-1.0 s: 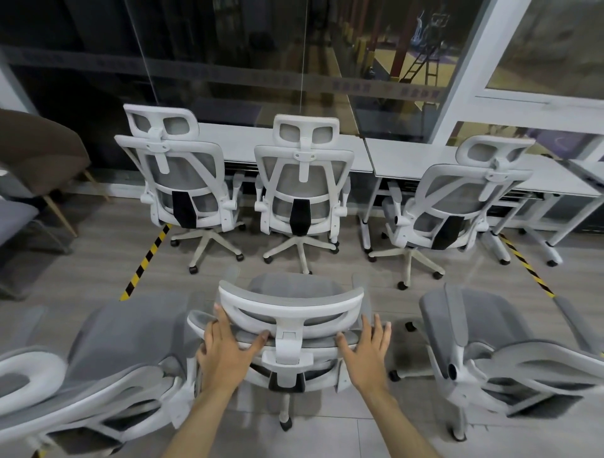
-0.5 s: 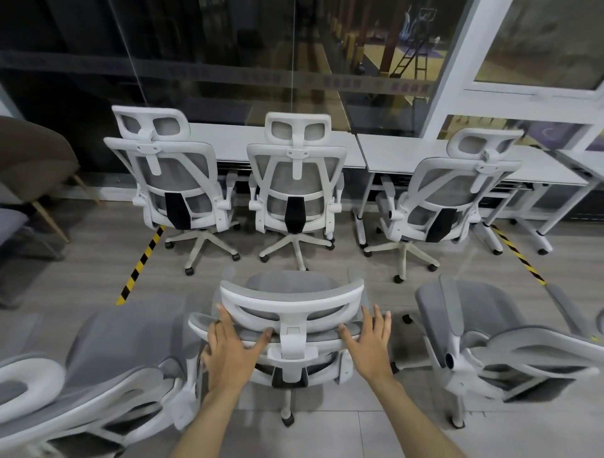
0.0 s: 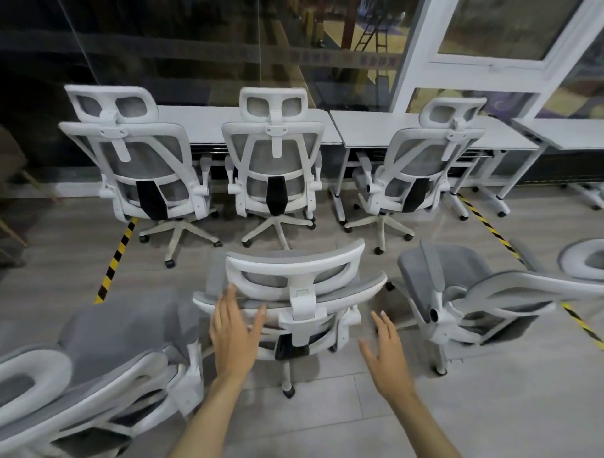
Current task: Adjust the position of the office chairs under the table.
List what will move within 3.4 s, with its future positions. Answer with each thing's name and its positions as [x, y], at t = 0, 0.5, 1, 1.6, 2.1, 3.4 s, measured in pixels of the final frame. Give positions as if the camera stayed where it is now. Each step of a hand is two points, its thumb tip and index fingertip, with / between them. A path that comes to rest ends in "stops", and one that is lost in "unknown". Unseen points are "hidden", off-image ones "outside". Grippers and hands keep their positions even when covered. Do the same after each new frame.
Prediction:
white and grey office chair: [104, 387] [4, 441] outside outside outside outside
left hand: [264, 308]/[230, 287] [160, 424]/[160, 397] outside outside outside outside
right hand: [361, 338]/[372, 314] [241, 430]/[237, 412] [46, 442]/[65, 401] [1, 382]/[68, 336] outside/[41, 297] outside/[29, 306]

